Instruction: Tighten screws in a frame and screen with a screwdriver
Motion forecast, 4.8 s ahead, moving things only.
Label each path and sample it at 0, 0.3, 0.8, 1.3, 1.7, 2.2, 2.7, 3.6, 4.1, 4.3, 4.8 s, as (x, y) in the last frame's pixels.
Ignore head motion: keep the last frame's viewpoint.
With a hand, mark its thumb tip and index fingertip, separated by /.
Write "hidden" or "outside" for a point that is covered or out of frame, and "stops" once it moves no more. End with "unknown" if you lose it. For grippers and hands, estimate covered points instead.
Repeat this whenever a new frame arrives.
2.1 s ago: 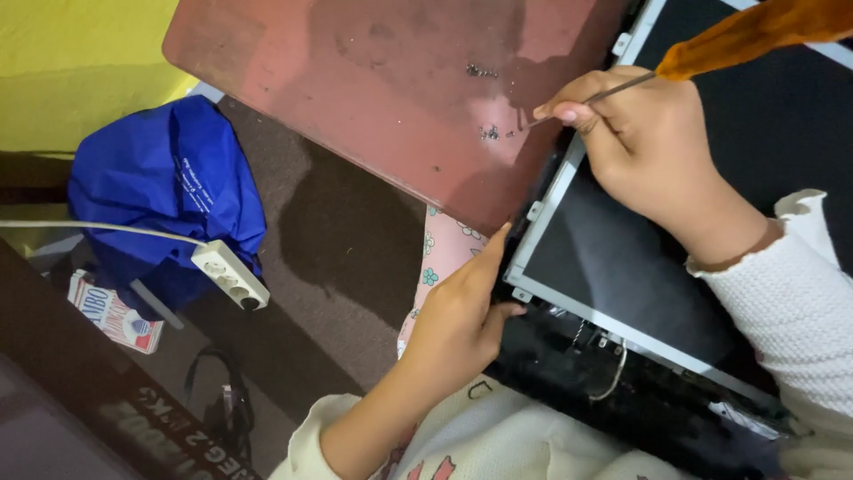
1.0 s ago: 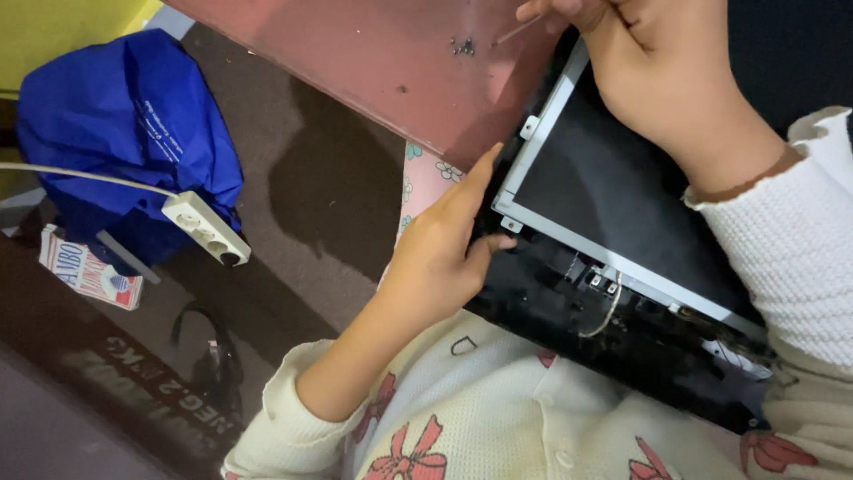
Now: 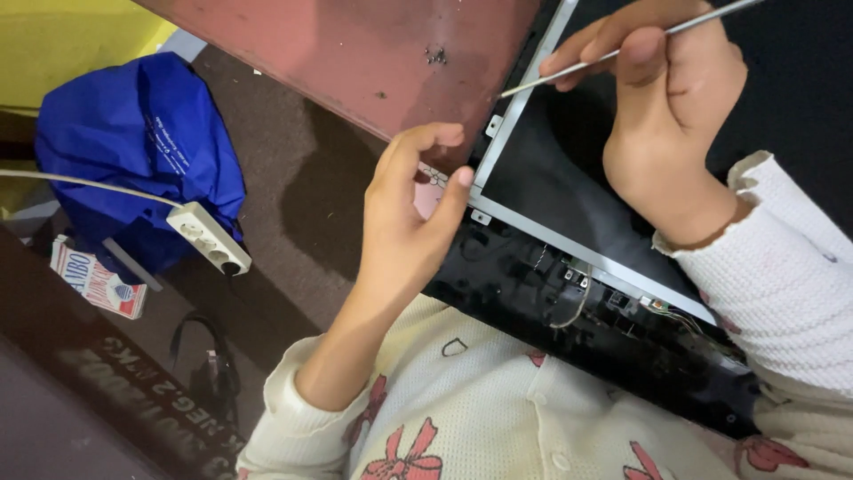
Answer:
long screwdriver with orange handle: (673, 31) (697, 35) (701, 81) (651, 86) (648, 76) (646, 116) (617, 174) (604, 121) (574, 130) (577, 130) (562, 114)
small dark screw: (498, 96) (485, 146) (472, 205) (472, 205) (470, 205) (468, 209) (474, 209) hidden hidden hidden hidden
left hand: (464, 171)/(458, 136) (468, 165)/(470, 132) (457, 221)/(466, 198) (455, 217)/(467, 199) (457, 215)/(465, 198) (462, 209)/(467, 202) (462, 207)/(465, 203) (455, 211)/(463, 203) (455, 211)/(463, 200) stops
right hand: (649, 40)/(593, 56) (631, 71)/(581, 88) (555, 165)/(526, 178) (533, 159)/(501, 180) (523, 161)/(511, 183) (521, 180)/(494, 182) (494, 217)/(488, 205) (461, 214)/(475, 202) (473, 194)/(472, 196) (468, 213)/(468, 200) (477, 188)/(460, 195)

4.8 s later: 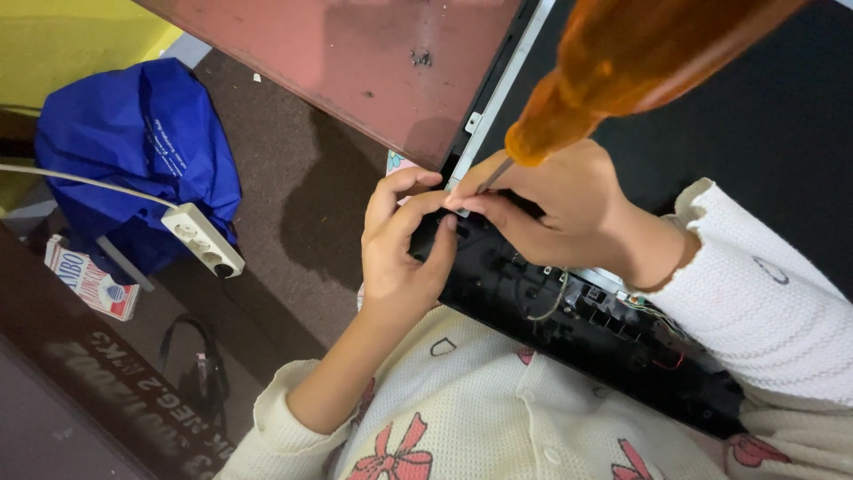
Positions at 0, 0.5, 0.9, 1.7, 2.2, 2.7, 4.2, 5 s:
long screwdriver with orange handle: (549, 123) (568, 100) (573, 125) (563, 116) (551, 114) (546, 95) (550, 119) (582, 129)
right hand: (467, 192)/(452, 198) (454, 198)/(454, 181) (455, 217)/(475, 186) (462, 201)/(462, 205) (462, 192)/(461, 195) (470, 184)/(455, 187) (470, 191)/(448, 196) (477, 192)/(450, 196)

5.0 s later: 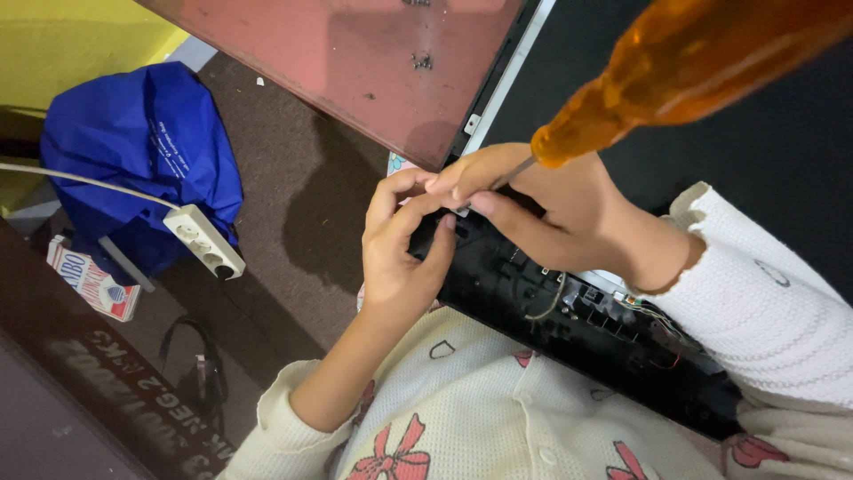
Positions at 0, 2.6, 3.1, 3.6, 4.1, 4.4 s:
long screwdriver with orange handle: (580, 129) (656, 168) (654, 165) (714, 20) outside outside
right hand: (477, 191)/(451, 195) (483, 193)/(478, 207) (467, 192)/(496, 210) (553, 59)/(544, 74) (495, 39)/(488, 60) (499, 40)/(502, 57)

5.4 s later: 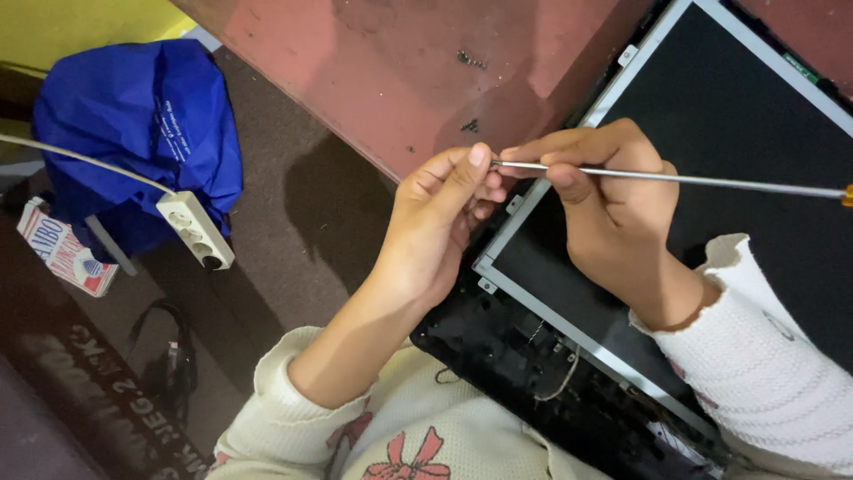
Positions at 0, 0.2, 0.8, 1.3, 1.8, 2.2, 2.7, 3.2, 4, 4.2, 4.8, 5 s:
long screwdriver with orange handle: (746, 184) (755, 185) (781, 159) (768, 90) (734, 66) (720, 99) (692, 153) (702, 145) (680, 120) (676, 121) (651, 106) (645, 126)
small dark screw: (494, 163) (489, 164) (484, 170) (505, 187) (508, 190) (507, 191) hidden hidden hidden hidden hidden hidden
left hand: (480, 153)/(495, 167) (475, 152)/(491, 167) (472, 153)/(491, 172) (426, 138)/(467, 151) (435, 142)/(470, 151) (438, 144)/(470, 150) (445, 150)/(475, 152) (455, 159)/(483, 158) stops
right hand: (556, 162)/(540, 158) (549, 160)/(541, 161) (535, 163)/(510, 161) (546, 165)/(526, 177) (528, 164)/(526, 181) (521, 172)/(525, 175) (507, 187)/(525, 188) (505, 184)/(523, 183) (509, 187)/(518, 182) (504, 186)/(520, 184) (519, 176)/(507, 179) (517, 177)/(514, 180)

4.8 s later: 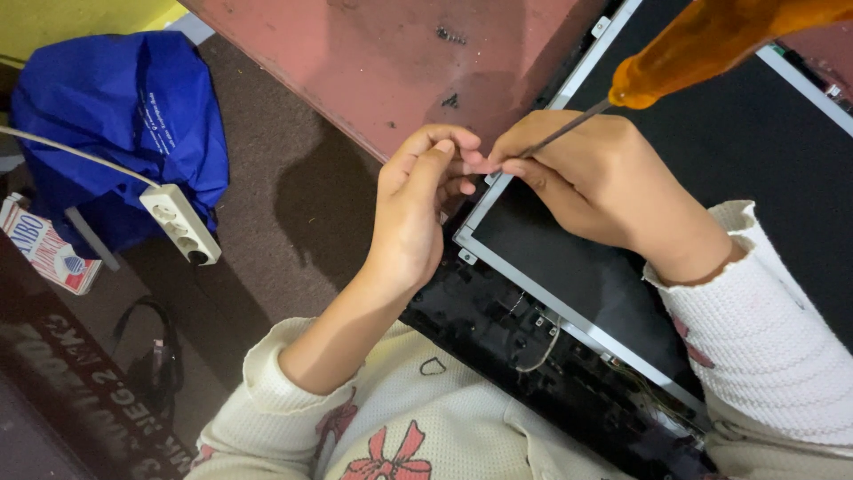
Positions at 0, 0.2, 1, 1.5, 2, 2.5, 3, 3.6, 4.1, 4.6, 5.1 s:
long screwdriver with orange handle: (633, 87) (628, 108) (656, 119) (653, 84) (581, 93) (612, 75) (629, 78) (619, 72) (615, 90) (624, 78) (605, 70)
right hand: (507, 159)/(496, 163) (505, 161)/(502, 164) (492, 158)/(518, 164) (518, 151)/(503, 158) (523, 154)/(492, 160) (517, 149)/(495, 147) (493, 157)/(505, 151) (496, 155)/(503, 148) (499, 156)/(501, 151) (494, 157)/(505, 151) (503, 154)/(498, 144)

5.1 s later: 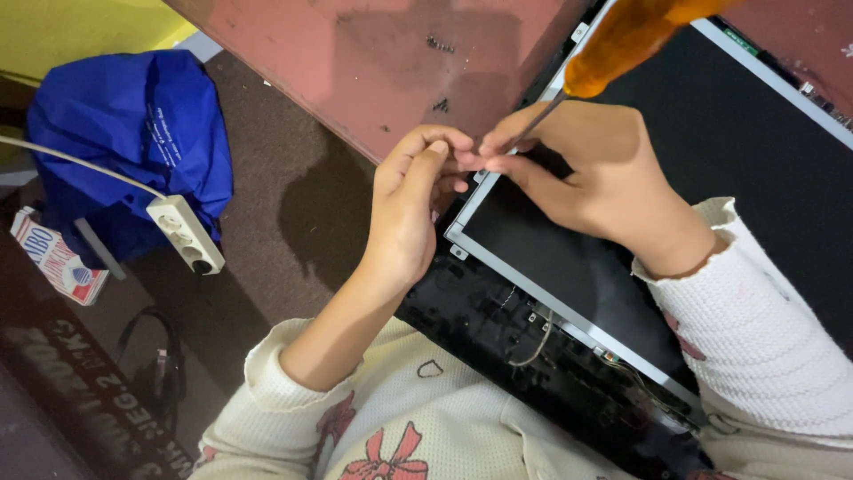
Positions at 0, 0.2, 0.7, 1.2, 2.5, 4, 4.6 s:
long screwdriver with orange handle: (584, 75) (569, 59) (578, 65) (604, 57) (600, 106) (694, 213) (644, 47)
left hand: (441, 145)/(467, 146) (441, 145)/(467, 146) (441, 145)/(466, 146) (441, 145)/(467, 147) (442, 145)/(467, 145) (448, 143)/(471, 146) (438, 175)/(417, 137)
right hand: (492, 155)/(487, 146) (503, 142)/(485, 145) (500, 143)/(485, 146) (511, 142)/(492, 140) (494, 162)/(491, 164) (510, 162)/(528, 191) (487, 66)/(481, 79)

